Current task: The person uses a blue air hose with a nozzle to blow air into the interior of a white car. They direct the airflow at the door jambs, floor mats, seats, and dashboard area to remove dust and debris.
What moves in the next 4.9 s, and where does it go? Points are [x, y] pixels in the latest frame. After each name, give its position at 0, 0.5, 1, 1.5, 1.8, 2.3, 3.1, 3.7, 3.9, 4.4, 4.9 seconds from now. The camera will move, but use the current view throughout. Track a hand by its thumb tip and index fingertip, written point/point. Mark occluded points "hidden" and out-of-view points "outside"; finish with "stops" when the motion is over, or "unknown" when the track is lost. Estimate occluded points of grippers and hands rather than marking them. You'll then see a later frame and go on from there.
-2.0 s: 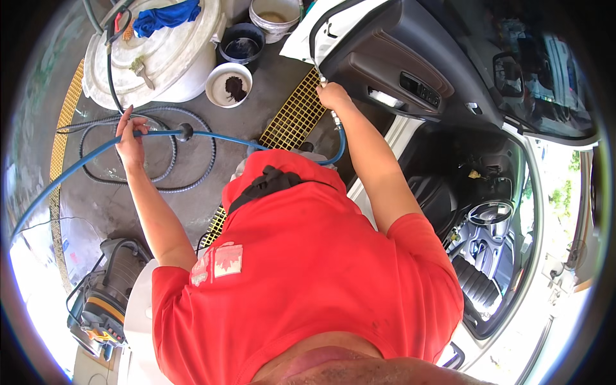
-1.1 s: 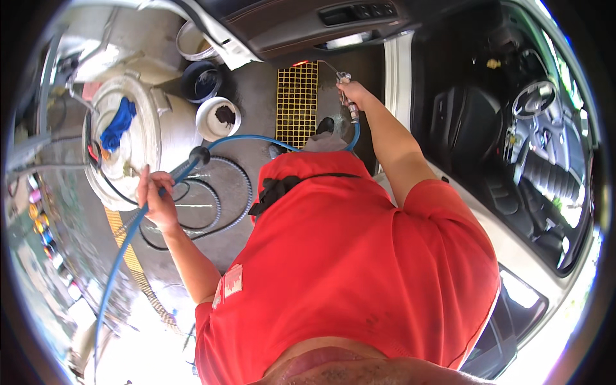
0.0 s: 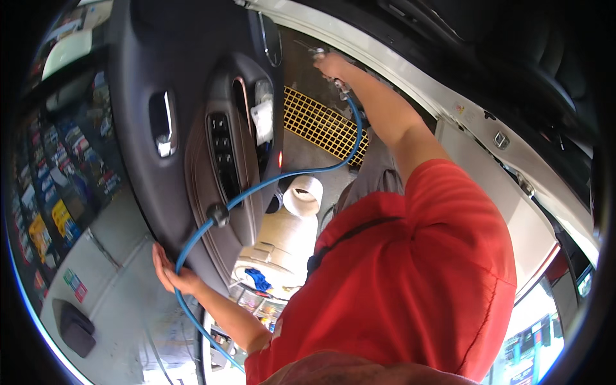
metal air blow gun: [320, 55] [291, 24] [311, 110] [323, 125] [317, 187] [299, 241] [320, 282] [329, 302] [323, 266] [251, 288] [217, 317]
blue air hose with black ball: [218, 215] [220, 213] [221, 213] [222, 227] [260, 271] [238, 294] [279, 360] [282, 362] [264, 353] [219, 332] [205, 321]
white driver's car door: [183, 144] [175, 131] [179, 133] [187, 204] [196, 229] [196, 250] [187, 239] [181, 202] [228, 185] [308, 116] [308, 116]
left hand: [165, 271]/[157, 253] [166, 270]/[158, 254] [167, 271]/[157, 253] [161, 271]/[153, 262] [233, 289]/[229, 286] [212, 326]/[193, 322] [245, 373]/[236, 372] [247, 376]/[234, 378] [238, 356]/[224, 360] [213, 328]/[208, 326] [196, 314]/[189, 310]
right hand: [311, 65]/[321, 73] [285, 27]/[285, 32] [309, 118]/[318, 122] [325, 136]/[332, 139] [322, 197]/[329, 196] [311, 248]/[316, 241] [331, 290]/[332, 281] [334, 310]/[341, 302] [331, 276]/[331, 265] [259, 297]/[261, 288] [233, 323]/[213, 314]

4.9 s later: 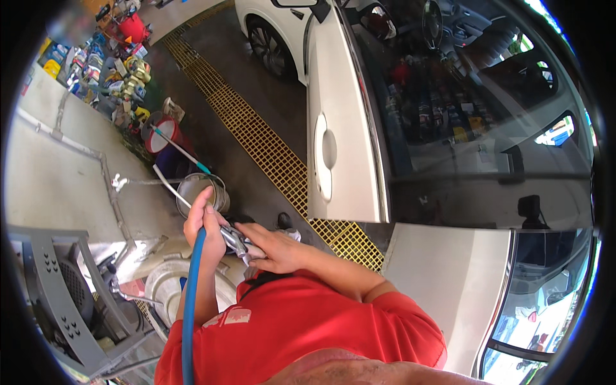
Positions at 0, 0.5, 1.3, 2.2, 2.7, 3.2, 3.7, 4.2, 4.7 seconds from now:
metal air blow gun: [233, 240] [277, 63] [276, 62] [264, 64] [239, 37] [247, 32] [255, 41] [251, 45] [236, 31]
blue air hose with black ball: [201, 236] [199, 91] [193, 51] [208, 17] [194, 8] [185, 1] [181, 1] outside outside
left hand: [209, 207]/[209, 188] [182, 86]/[188, 76] [178, 59]/[181, 52] [194, 16]/[198, 13] [180, 8]/[184, 5] [171, 4]/[175, 1] [166, 1]/outside outside outside
right hand: [255, 265]/[240, 224] [267, 83]/[284, 62] [271, 66]/[275, 68] [259, 66]/[260, 69] [234, 39]/[238, 41] [237, 36]/[242, 37] [247, 43]/[247, 47] [243, 48]/[243, 49] [229, 35]/[233, 37]

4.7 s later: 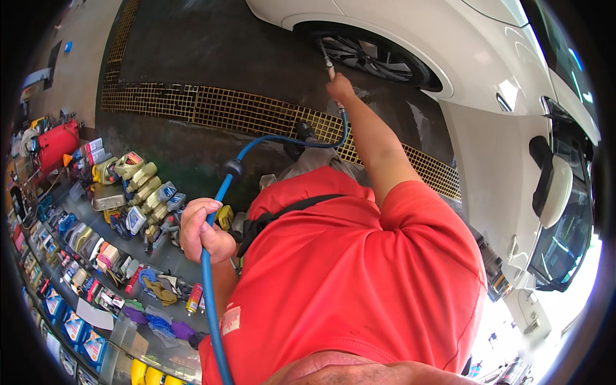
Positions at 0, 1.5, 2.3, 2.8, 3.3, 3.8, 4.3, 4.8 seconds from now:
metal air blow gun: [329, 67] outside hidden hidden hidden outside hidden hidden
blue air hose with black ball: [233, 169] [51, 69] hidden hidden hidden hidden hidden hidden
left hand: [203, 223]/[202, 208] [40, 102]/[42, 94] unknown
right hand: [328, 85]/[333, 83] outside unknown

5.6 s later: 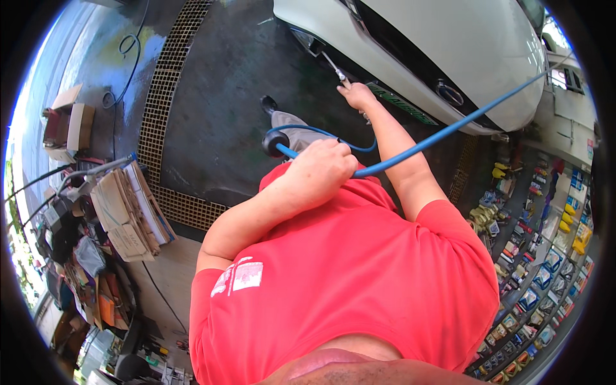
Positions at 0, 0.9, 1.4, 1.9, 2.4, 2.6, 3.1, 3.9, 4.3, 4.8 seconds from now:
metal air blow gun: [342, 77] outside outside hidden outside outside outside outside outside outside
right hand: [338, 88]/[348, 89] outside outside unknown

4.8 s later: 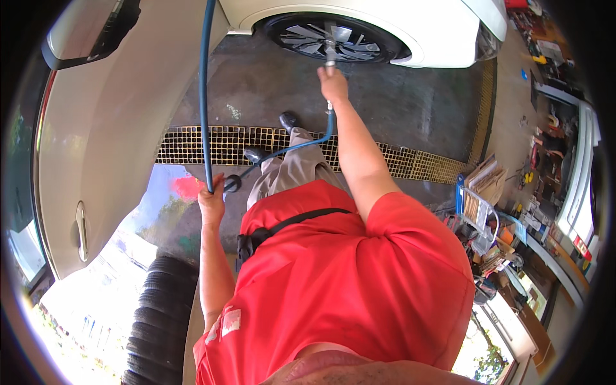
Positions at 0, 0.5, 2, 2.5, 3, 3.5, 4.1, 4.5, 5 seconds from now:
metal air blow gun: [330, 64] [315, 67] [377, 82] [372, 85] [338, 72] [278, 59] [364, 72] [329, 68] [287, 64]
blue air hose with black ball: [232, 183] [234, 181] [256, 166] [255, 160] [264, 148] [256, 148] [240, 164] [234, 172] [242, 174]
left hand: [221, 183]/[221, 175] [227, 184]/[226, 180] [240, 177]/[239, 170] [241, 170]/[240, 164] [249, 159]/[250, 153] [248, 157]/[247, 154] [228, 169]/[228, 163] [224, 174]/[223, 167] [231, 179]/[230, 173]
right hand: [315, 73]/[322, 77] [312, 69]/[316, 78] [367, 79]/[369, 90] [364, 85]/[365, 94] [332, 76]/[336, 74] [277, 65]/[285, 69] [350, 72]/[354, 80] [322, 73]/[326, 81] [283, 66]/[287, 62]

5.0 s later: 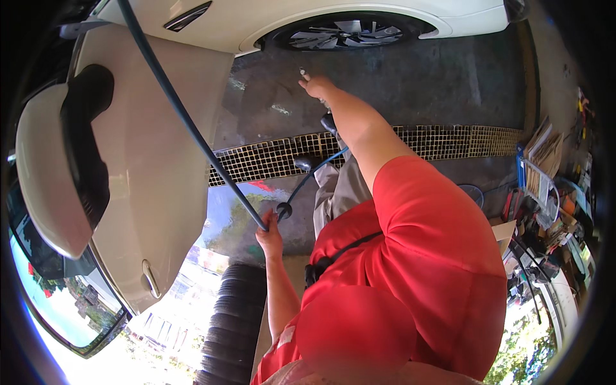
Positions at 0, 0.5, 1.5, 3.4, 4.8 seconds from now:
metal air blow gun: [305, 76] [368, 68] [349, 103] [172, 328] [165, 318]
blue air hose with black ball: [283, 210] [301, 191] [259, 265] hidden [104, 285]
left hand: [273, 217]/[271, 210] [289, 203]/[288, 196] [261, 273]/[262, 269] unknown
right hand: [302, 81]/[305, 72] [361, 67]/[368, 66] [349, 118]/[360, 113] [167, 319]/[175, 314] [164, 321]/[168, 320]

